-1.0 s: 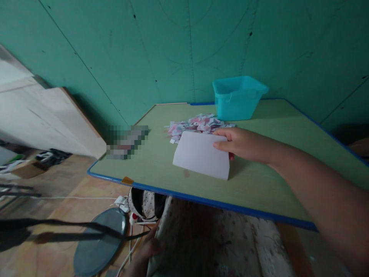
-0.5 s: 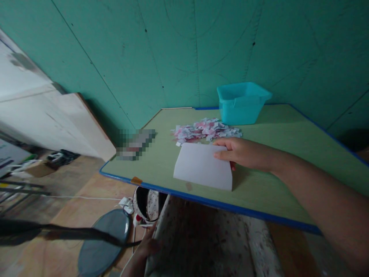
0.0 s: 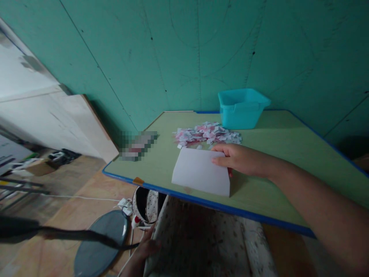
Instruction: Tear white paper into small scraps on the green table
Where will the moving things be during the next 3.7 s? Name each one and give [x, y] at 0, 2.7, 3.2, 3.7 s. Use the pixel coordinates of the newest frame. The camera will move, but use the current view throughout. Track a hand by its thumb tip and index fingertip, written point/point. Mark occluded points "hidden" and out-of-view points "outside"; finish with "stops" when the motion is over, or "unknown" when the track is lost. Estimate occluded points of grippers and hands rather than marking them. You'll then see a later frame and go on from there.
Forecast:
white plastic scraper sheet: [202, 172] [210, 148] [205, 153] [200, 161]
floral fabric-lined basket: [208, 241] hidden hidden [199, 227]
right hand: [213, 163]/[212, 165] [221, 138]/[218, 138] [216, 144]/[213, 143] [211, 151]/[209, 151]

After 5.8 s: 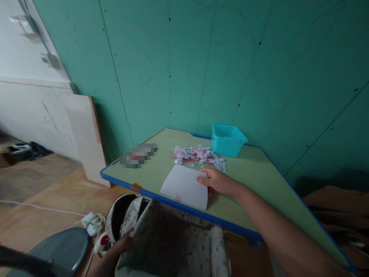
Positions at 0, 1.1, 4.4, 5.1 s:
white plastic scraper sheet: [185, 186] [184, 187] [196, 171] [188, 179]
left hand: [136, 237]/[131, 238] [138, 237]/[141, 225] unknown
right hand: [197, 180]/[198, 182] [198, 178]/[196, 178] [207, 166]/[206, 165] [200, 174]/[198, 174]

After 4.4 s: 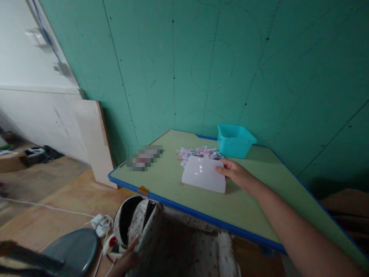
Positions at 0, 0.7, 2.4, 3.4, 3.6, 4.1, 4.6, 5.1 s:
white plastic scraper sheet: [204, 174] [196, 182] [191, 185] [189, 188] [191, 188] [189, 189] [186, 188] [191, 179]
right hand: [216, 168]/[214, 167] [208, 176]/[206, 177] [204, 179]/[201, 178] [202, 181]/[200, 183] [203, 179]/[200, 180] [200, 183]/[202, 185] [197, 182]/[199, 184] [203, 174]/[202, 174]

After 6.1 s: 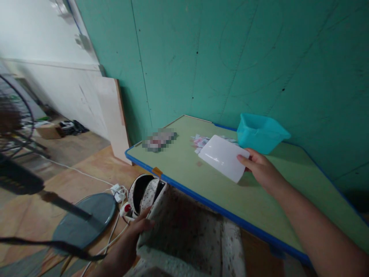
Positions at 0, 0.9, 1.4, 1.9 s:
white plastic scraper sheet: [224, 158] [215, 170] [211, 175] [209, 180]
right hand: [237, 154]/[236, 154] [229, 166]/[225, 163] [226, 171]/[221, 168] [224, 177]/[219, 174]

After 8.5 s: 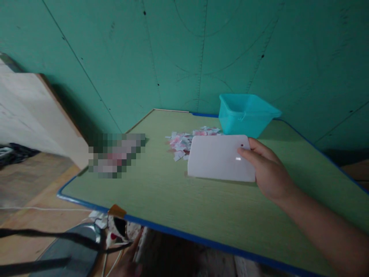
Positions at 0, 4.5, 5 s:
white plastic scraper sheet: [221, 158] [211, 174] [198, 187]
right hand: [237, 148]/[231, 146] [228, 171]/[224, 167] [216, 184]/[213, 178]

